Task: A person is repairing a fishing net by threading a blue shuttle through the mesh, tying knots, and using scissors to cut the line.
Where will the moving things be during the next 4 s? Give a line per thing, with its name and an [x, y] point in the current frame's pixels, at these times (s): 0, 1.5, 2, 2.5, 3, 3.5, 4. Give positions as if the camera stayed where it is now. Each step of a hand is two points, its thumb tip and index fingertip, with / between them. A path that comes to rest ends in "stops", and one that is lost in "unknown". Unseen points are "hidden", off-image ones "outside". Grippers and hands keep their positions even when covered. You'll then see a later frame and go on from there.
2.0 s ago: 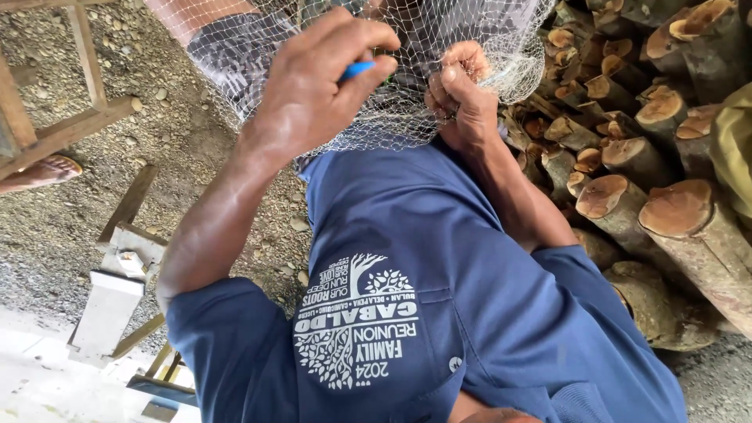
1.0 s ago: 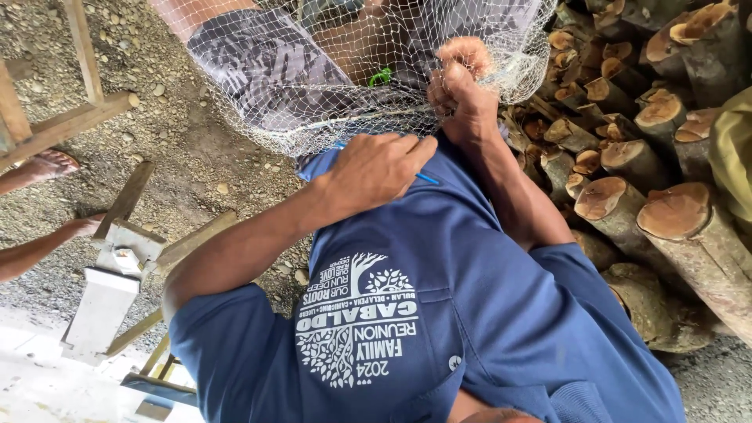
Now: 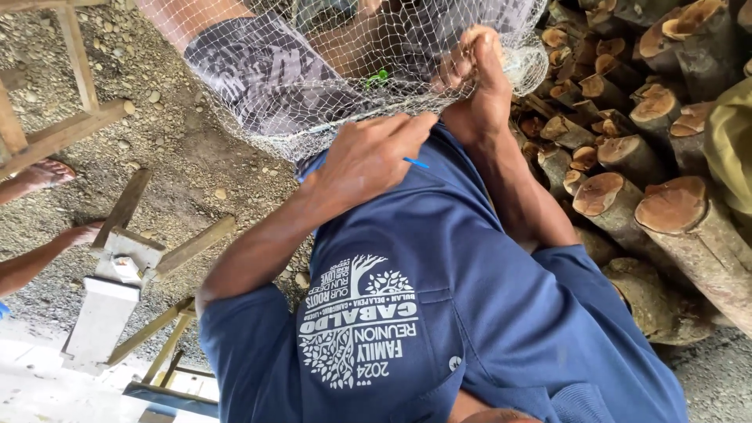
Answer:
white fishing net: [376, 73] hidden [353, 101] [367, 77] [380, 70] [372, 69] [348, 52]
blue netting shuttle: [409, 161] hidden [421, 93] [427, 84] [438, 94] [508, 102] [532, 99]
green-handled scissors: [376, 80] [376, 80] [376, 80] [388, 112] [398, 140] [408, 164] hidden

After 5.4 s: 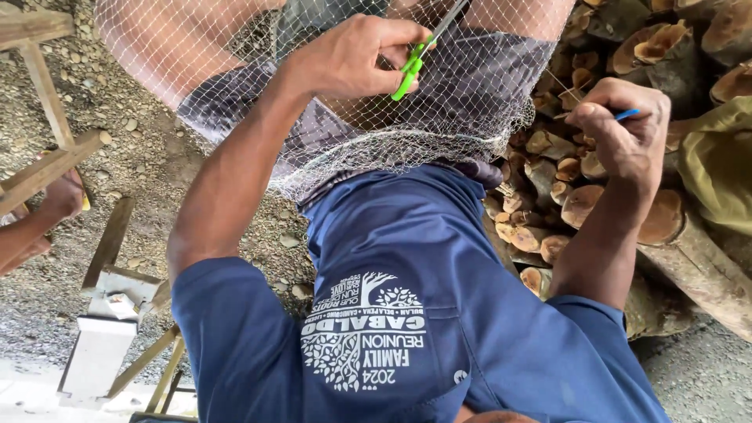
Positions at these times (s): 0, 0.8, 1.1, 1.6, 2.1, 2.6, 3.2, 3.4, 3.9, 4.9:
white fishing net: [353, 118] [364, 120] [364, 121] [357, 94] [355, 89] [364, 95] [368, 90] [403, 106] [419, 113] [379, 85]
blue netting shuttle: [625, 115] [609, 102] [606, 104] [616, 69] [457, 105] [450, 159] [501, 132] [749, 289] [734, 348] [613, 17]
green-handled scissors: [421, 54] [427, 56] [425, 60] [439, 174] [428, 186] [395, 148] [370, 119] stops
left hand: [412, 86]/[430, 39] [408, 71]/[431, 39] [409, 67]/[431, 39] [424, 178]/[431, 166] [408, 197]/[434, 170] [380, 109]/[381, 90] [378, 124]/[387, 87] [392, 99]/[374, 63] [340, 61]/[356, 42] [143, 119]/[135, 86]
right hand: [578, 104]/[570, 122] [570, 96]/[562, 117] [567, 98]/[561, 118] [571, 65]/[573, 52] [447, 111]/[446, 102] [438, 167]/[443, 157] [471, 136]/[453, 135] [675, 307]/[645, 305] [567, 359]/[605, 347] outside/[585, 1]

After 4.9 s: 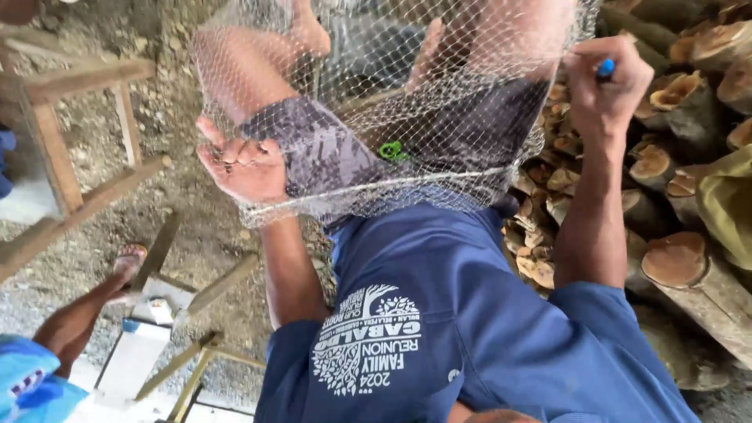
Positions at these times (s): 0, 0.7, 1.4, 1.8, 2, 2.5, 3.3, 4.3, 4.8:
white fishing net: [394, 123] [386, 141] [331, 84] [311, 70] [341, 63] [384, 68] [389, 106] [384, 126] [358, 113]
blue netting shuttle: [605, 69] [624, 68] [506, 119] [409, 142] [399, 144] [381, 149] [323, 131] [608, 49] hidden
left hand: [199, 146]/[197, 120] [222, 167]/[251, 160] [73, 176]/[63, 129] [52, 180]/[51, 150] [121, 157]/[134, 130] [213, 132]/[230, 123] [270, 51]/[270, 40] [209, 90]/[213, 93] [86, 102]/[92, 106]
right hand: [579, 48]/[579, 56] [589, 50]/[599, 60] [468, 106]/[472, 109] [377, 134]/[378, 140] [368, 143]/[361, 139] [360, 144]/[355, 142] [319, 123]/[313, 122] [567, 20]/[565, 67] unknown

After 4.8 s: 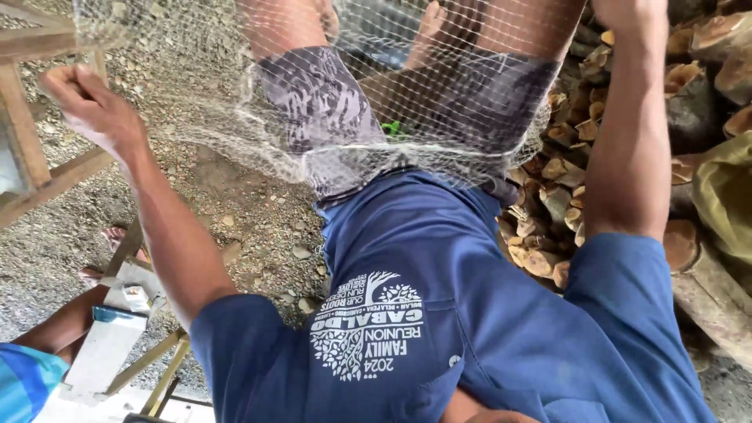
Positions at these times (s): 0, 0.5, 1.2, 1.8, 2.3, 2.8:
white fishing net: [364, 94] [405, 102] [371, 127] [396, 120] [391, 124] [382, 140]
blue netting shuttle: hidden hidden [578, 151] [599, 91] [610, 70] [570, 88]
left hand: [65, 63]/[72, 67] [236, 47]/[240, 43] [149, 145]/[153, 142] [261, 119]/[270, 125] [227, 149]/[232, 142] [234, 180]/[250, 174]

